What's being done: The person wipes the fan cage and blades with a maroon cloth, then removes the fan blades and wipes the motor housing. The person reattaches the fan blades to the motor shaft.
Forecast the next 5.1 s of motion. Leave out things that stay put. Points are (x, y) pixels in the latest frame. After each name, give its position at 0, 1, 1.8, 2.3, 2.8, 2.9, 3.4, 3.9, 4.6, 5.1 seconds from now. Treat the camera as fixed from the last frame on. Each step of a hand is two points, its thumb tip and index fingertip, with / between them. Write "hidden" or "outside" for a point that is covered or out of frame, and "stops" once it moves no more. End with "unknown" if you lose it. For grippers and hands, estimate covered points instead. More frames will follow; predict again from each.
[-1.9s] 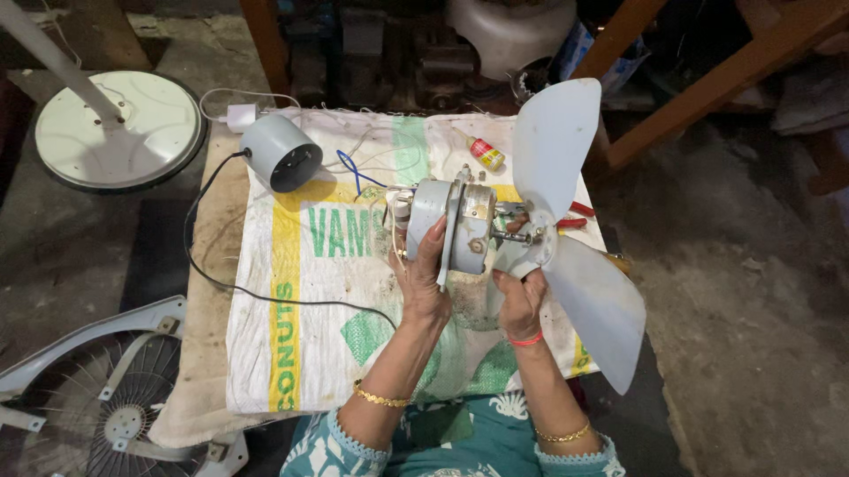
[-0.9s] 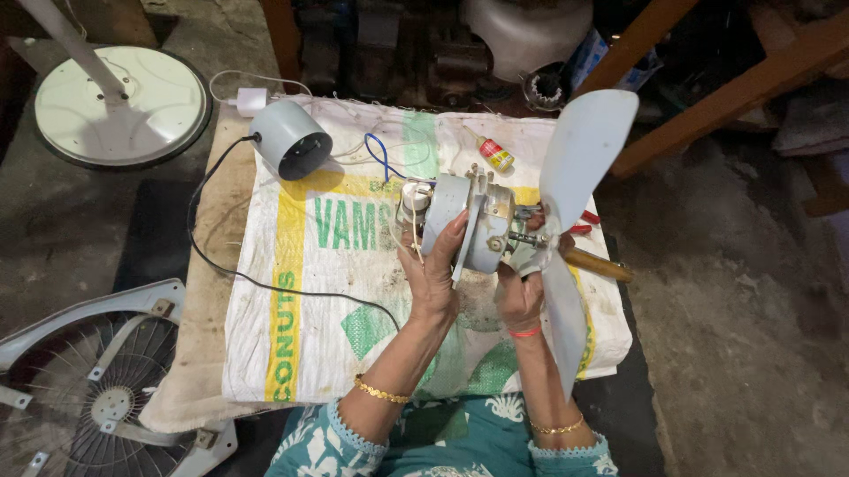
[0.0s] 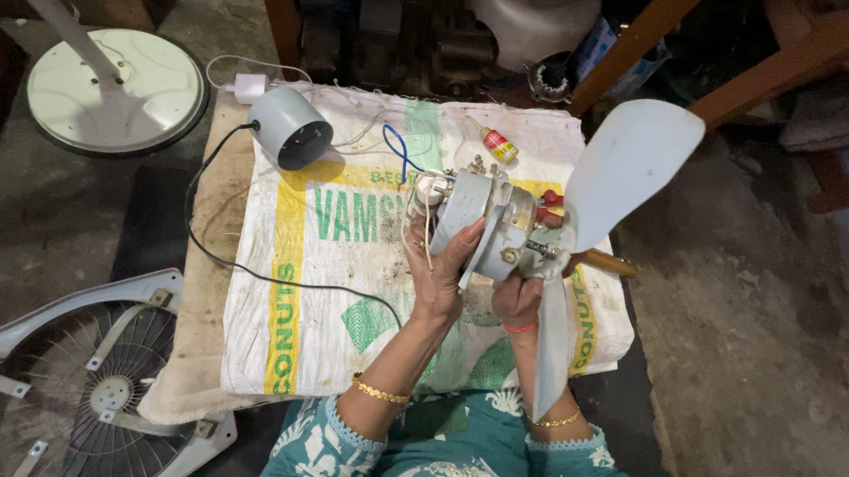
grey fan motor: (482, 227) (486, 229) (489, 231) (489, 231) (488, 231) (487, 231) (475, 226) (478, 228) (474, 226) (431, 207)
pale grey fan blades: (558, 252) (556, 252) (555, 253) (552, 253) (552, 253) (550, 251) (536, 242) (536, 248) (527, 249) (489, 226)
left hand: (478, 231)/(460, 198) (484, 234)/(461, 190) (484, 236)/(461, 197) (482, 234)/(459, 196) (484, 235)/(461, 197) (482, 234)/(460, 197) (469, 231)/(446, 196) (469, 235)/(447, 198) (461, 229)/(437, 193) (414, 212)/(394, 186)
right hand: (508, 264)/(515, 242) (501, 264)/(527, 233) (498, 262)/(534, 224) (504, 264)/(512, 228) (495, 263)/(502, 232) (487, 268)/(491, 239) (515, 279)/(539, 242) (506, 274)/(547, 223) (538, 276)/(575, 221) (514, 260)/(522, 244)

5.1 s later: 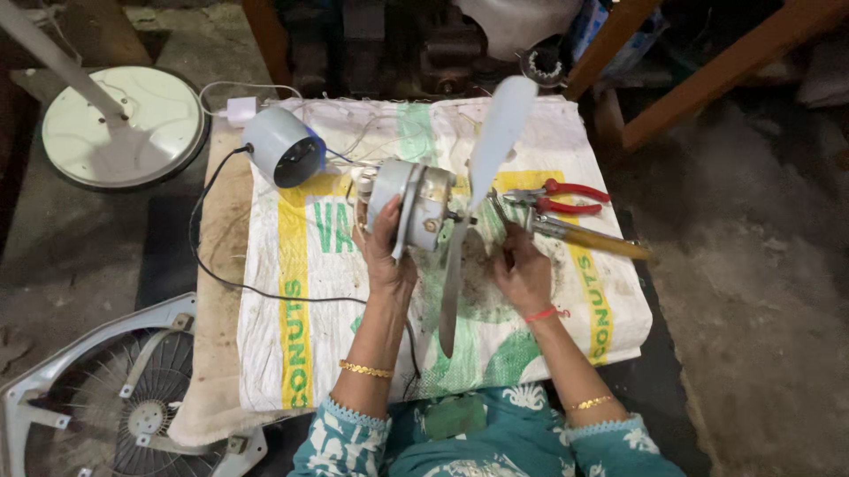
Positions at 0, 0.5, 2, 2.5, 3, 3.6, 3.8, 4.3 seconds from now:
grey fan motor: (409, 207) (407, 198) (425, 198) (405, 195) (407, 157) (395, 162) (401, 176) (434, 201)
pale grey fan blades: (468, 219) (467, 209) (481, 216) (461, 212) (461, 179) (445, 176) (454, 190) (489, 220)
left hand: (390, 213)/(372, 190) (388, 208)/(363, 188) (414, 208)/(384, 169) (380, 204)/(378, 183) (379, 169)/(385, 152) (381, 183)/(363, 154) (387, 191)/(372, 166) (424, 220)/(364, 164)
right hand: (502, 250)/(507, 233) (493, 252)/(494, 234) (486, 253)/(491, 238) stops

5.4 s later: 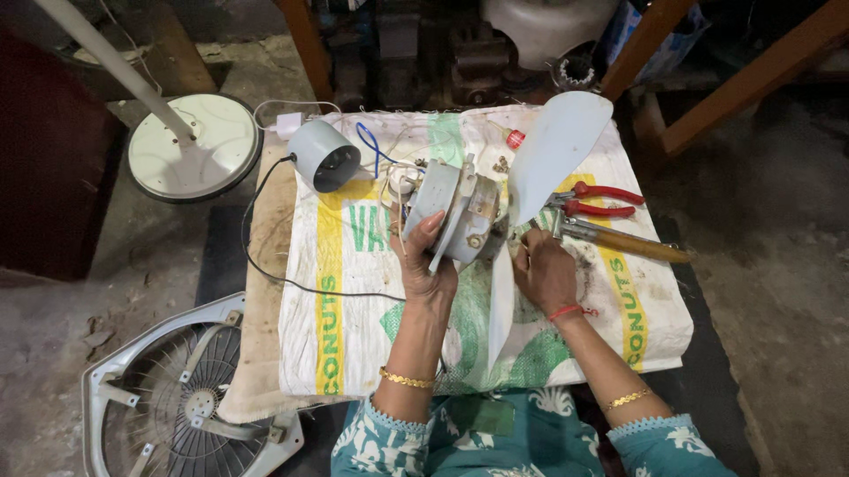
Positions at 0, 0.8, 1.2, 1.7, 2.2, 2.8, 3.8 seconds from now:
grey fan motor: (451, 212) (454, 212) (458, 216) (467, 220) (467, 223) (451, 210) (451, 211)
left hand: (424, 229)/(434, 214) (429, 233)/(404, 197) (430, 234)/(433, 215) (439, 239)/(444, 229) (440, 237)/(440, 215) (430, 218)/(421, 193) (431, 224)/(428, 198)

